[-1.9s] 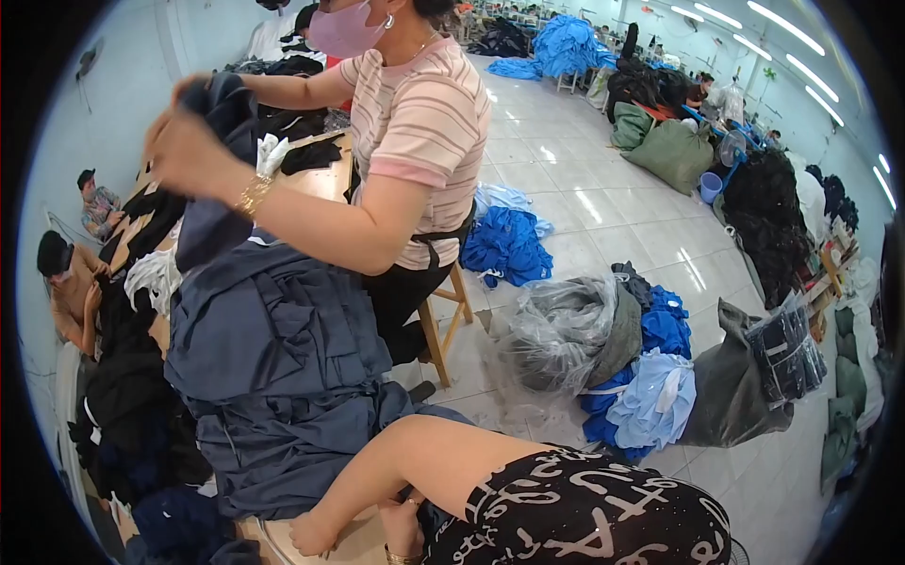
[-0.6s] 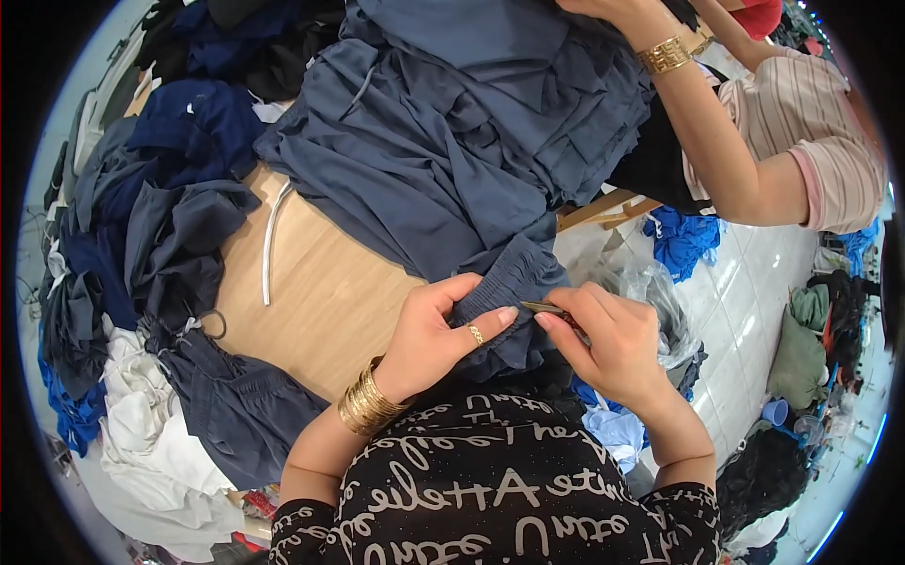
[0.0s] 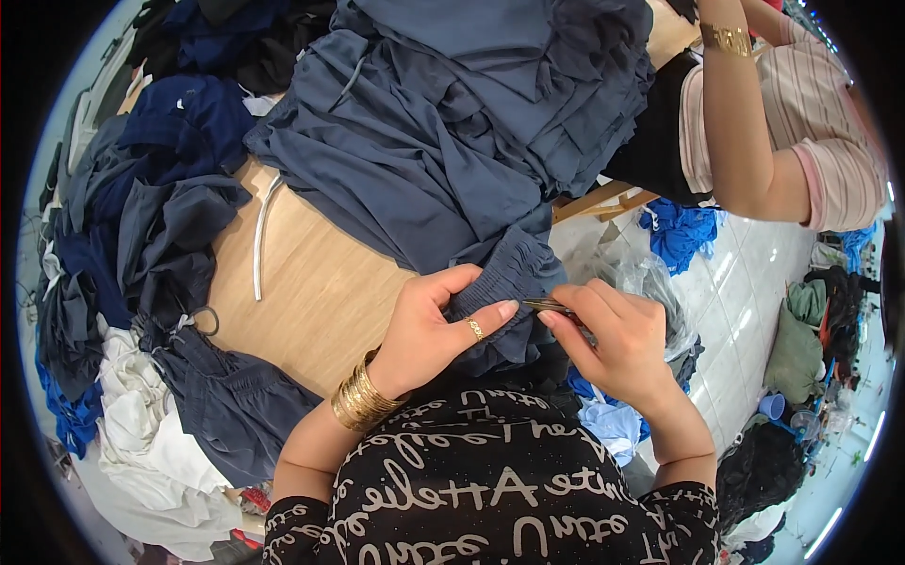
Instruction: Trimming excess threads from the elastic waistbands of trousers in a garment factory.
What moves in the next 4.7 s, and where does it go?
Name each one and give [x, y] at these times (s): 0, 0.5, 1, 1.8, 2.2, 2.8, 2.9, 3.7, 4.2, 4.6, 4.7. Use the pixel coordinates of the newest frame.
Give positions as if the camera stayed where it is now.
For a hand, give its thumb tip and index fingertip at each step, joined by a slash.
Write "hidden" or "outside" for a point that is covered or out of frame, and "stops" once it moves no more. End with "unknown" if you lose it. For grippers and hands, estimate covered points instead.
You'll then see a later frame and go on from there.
slate-grey elastic-waist trousers: [509, 299] [513, 297] [515, 295] [520, 297] [514, 300] [516, 305] [521, 302] [511, 322] [515, 324] [507, 329] [508, 342]
red-handled thread snips: [554, 308] [558, 305] [560, 304] [561, 313] [557, 313] [553, 316] [549, 317] [532, 306] [586, 280] [546, 288] [546, 305]
left hand: [509, 309]/[502, 304] [514, 307]/[504, 303] [518, 307]/[510, 300] [521, 309]/[510, 303] [521, 314]/[512, 305] [524, 318]/[512, 310] [514, 317]/[504, 306] [494, 298]/[490, 291] [494, 299]/[491, 293] [488, 294]/[487, 287] [487, 289]/[490, 278]
right hand: [551, 316]/[562, 302] [555, 314]/[566, 303] [551, 312]/[562, 303] [554, 320]/[561, 313] [551, 322]/[557, 322] [554, 323]/[567, 314] [548, 331]/[566, 324] [532, 319]/[541, 311] [558, 293]/[554, 269] [514, 314]/[506, 270] [514, 329]/[509, 273]

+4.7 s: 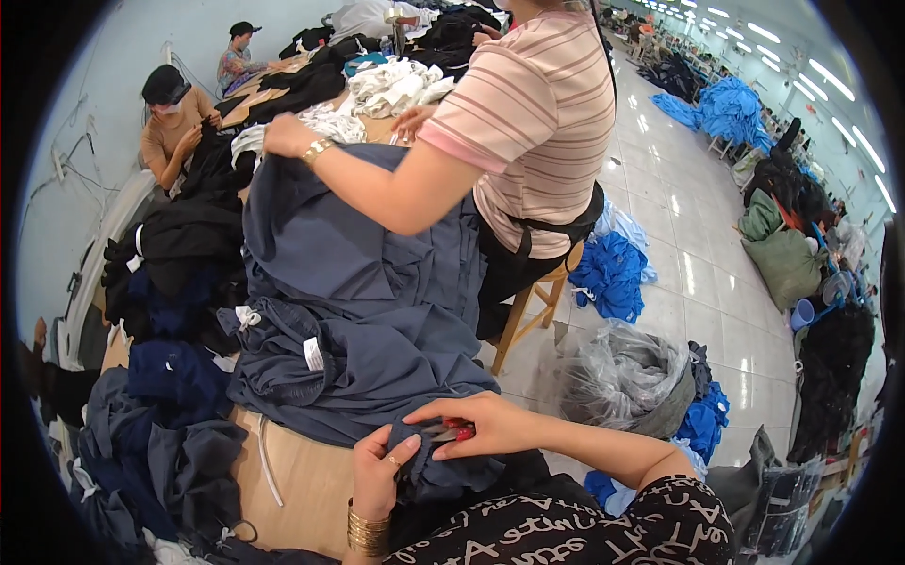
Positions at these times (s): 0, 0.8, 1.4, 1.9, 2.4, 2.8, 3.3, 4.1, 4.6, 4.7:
slate-grey elastic-waist trousers: [445, 466] [448, 460] [426, 447] [405, 458] [409, 458] [409, 457] [413, 456] stops
red-handled thread snips: [452, 431] [452, 422] [477, 373] [530, 340] [446, 441] stops
left hand: [416, 439]/[415, 432] [425, 458]/[425, 442] [400, 427]/[422, 423] [367, 451]/[371, 431] [402, 458]/[408, 443] [409, 454]/[413, 444] [413, 454]/[416, 445] [415, 453]/[415, 448] stops
right hand: [437, 456]/[417, 423] [459, 423]/[445, 413] [449, 395]/[459, 391] [494, 358]/[502, 355] [447, 454]/[442, 435] [447, 449]/[443, 436] [448, 448]/[445, 435] [437, 454]/[442, 440] [440, 453]/[453, 453] [439, 454]/[452, 454]

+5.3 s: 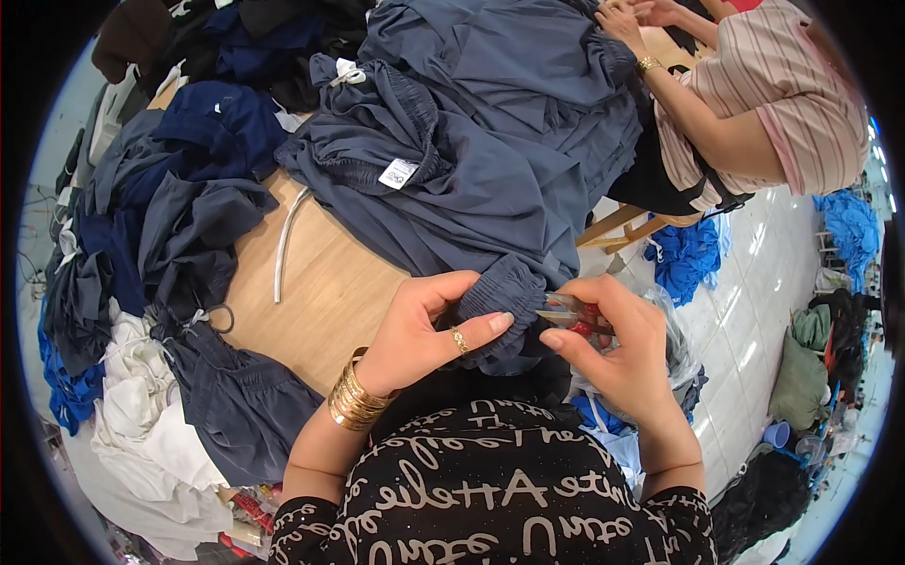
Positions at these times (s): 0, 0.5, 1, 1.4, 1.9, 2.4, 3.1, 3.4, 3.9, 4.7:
red-handled thread snips: [570, 318] [555, 319] [558, 325] [553, 318] [560, 309] [552, 338] [641, 249] [711, 252] hidden hidden
left hand: [505, 322]/[508, 307] [509, 324]/[510, 312] [506, 326]/[511, 314] [506, 329]/[507, 313] [510, 335]/[505, 318] [511, 336]/[504, 318] [500, 340]/[500, 318] [492, 344]/[500, 314] stops
right hand: [547, 334]/[567, 299] [544, 329]/[563, 312] [548, 333]/[564, 317] [543, 329]/[557, 312] [543, 323]/[558, 305] [544, 328]/[543, 316] [624, 247]/[608, 248] [691, 251]/[676, 246] [779, 314]/[772, 312] [716, 340]/[723, 330]

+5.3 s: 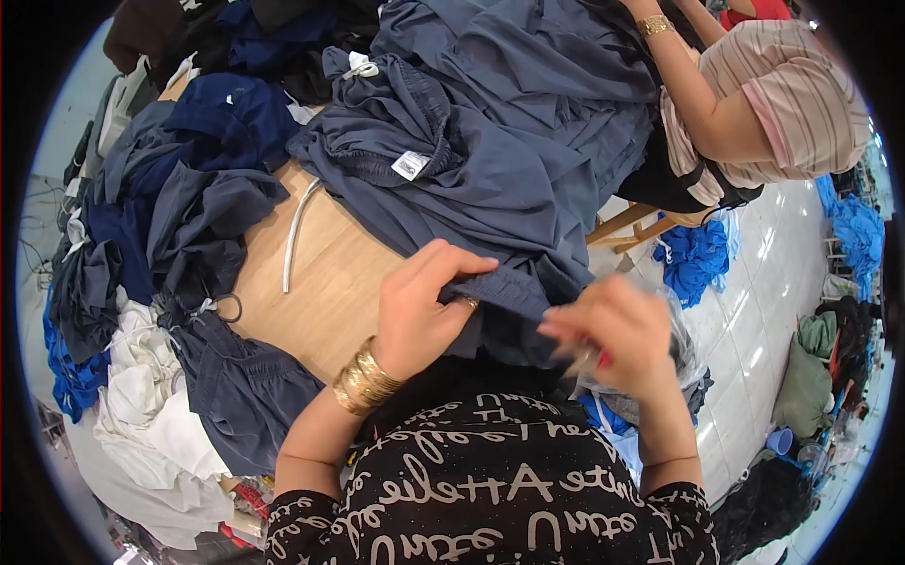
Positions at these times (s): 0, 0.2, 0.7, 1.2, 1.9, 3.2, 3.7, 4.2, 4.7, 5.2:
slate-grey elastic-waist trousers: [509, 308] [493, 301] [494, 317] [501, 319] [489, 301] [506, 324] [480, 339] [480, 339] [480, 339] [477, 312]
red-handled thread snips: [590, 359] [526, 364] [556, 323] [558, 316] [503, 312] [547, 273] [509, 281] [447, 285] [511, 260] [525, 285]
left hand: [469, 286]/[477, 270] [479, 286]/[469, 266] [496, 307]/[476, 297] [496, 306]/[488, 295] [468, 306]/[480, 290] [470, 291]/[454, 280] [435, 286]/[433, 240] [446, 302]/[457, 274] [484, 281]/[476, 267] [469, 264]/[456, 270]
right hand: [550, 332]/[559, 317] [525, 351]/[512, 332] [527, 311]/[532, 294] [527, 311]/[540, 295] [502, 315]/[517, 299] [522, 284]/[522, 283] [485, 289]/[492, 277] [442, 287]/[450, 270] [483, 260]/[495, 247] [504, 290]/[518, 277]

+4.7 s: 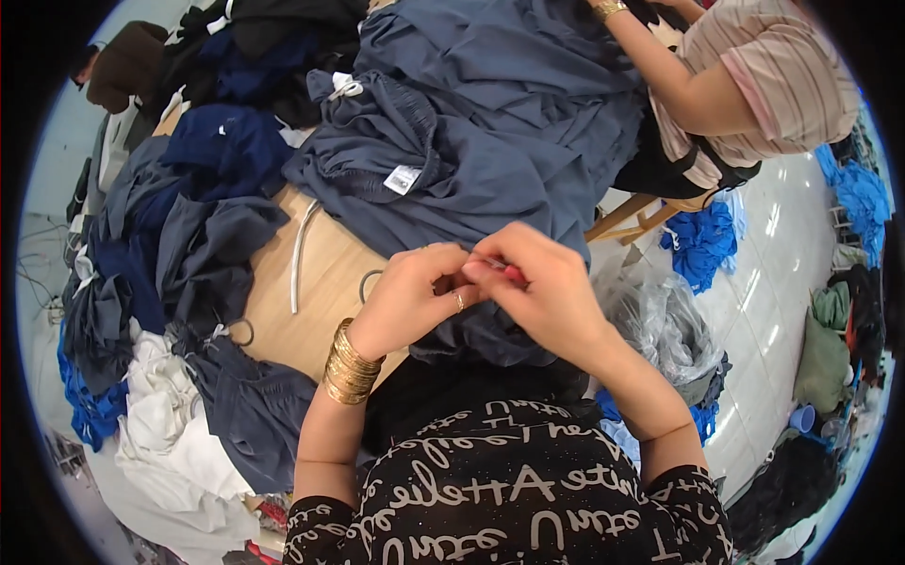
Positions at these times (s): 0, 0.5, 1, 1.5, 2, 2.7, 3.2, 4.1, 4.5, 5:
slate-grey elastic-waist trousers: [478, 332] [477, 323] [474, 333] [484, 335] [484, 337] [487, 338] [493, 339] [498, 333] [493, 333] [493, 341]
red-handled thread snips: [503, 270] [523, 292] [503, 319] [517, 320] [517, 323] [524, 322] [532, 320] [539, 321] [526, 313] [519, 312]
left hand: [481, 291]/[472, 278] [465, 276]/[453, 282] [486, 289]/[465, 281] [500, 287]/[474, 284] [506, 287]/[477, 284] [515, 287]/[491, 293] [519, 295]/[497, 299] [523, 280]/[509, 294] [525, 283]/[510, 295] [517, 287]/[503, 298]
right hand: [476, 272]/[486, 258] [502, 298]/[515, 284] [491, 334]/[507, 315] [509, 325]/[525, 323] [509, 331]/[523, 323] [515, 330]/[528, 321] [517, 326]/[531, 320] [525, 331]/[536, 330] [516, 321]/[524, 331] [509, 320]/[516, 329]

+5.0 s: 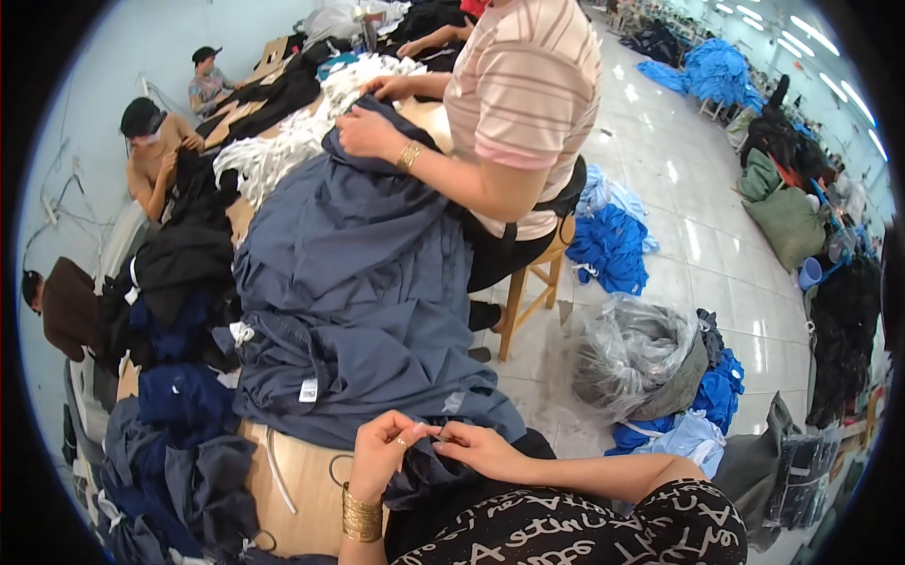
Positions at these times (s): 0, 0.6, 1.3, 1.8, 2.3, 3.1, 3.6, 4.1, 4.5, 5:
slate-grey elastic-waist trousers: [427, 469] [433, 461] [414, 459] [413, 458] [404, 455] [330, 509] [327, 537] [329, 543] [332, 536] [347, 519]
red-handled thread snips: [443, 436] [450, 420] [417, 411] [416, 407] [434, 388] [280, 458] [286, 456] [301, 475] stops
left hand: [419, 424]/[415, 436] [402, 420]/[397, 426] [377, 402]/[376, 407] [383, 397]/[381, 402] [373, 500]/[375, 491] [297, 525]/[309, 522] [277, 540]/[282, 523] [279, 535]/[292, 518] [299, 542]/[312, 516] [310, 532]/[320, 507]
right hand: [436, 447]/[450, 449] [444, 428]/[455, 430] [407, 421]/[429, 406] [405, 418]/[426, 402] [426, 419]/[423, 380] [300, 485]/[299, 476] [299, 471]/[304, 463] [293, 524]/[285, 518] [295, 510]/[293, 503] [310, 496]/[320, 490]

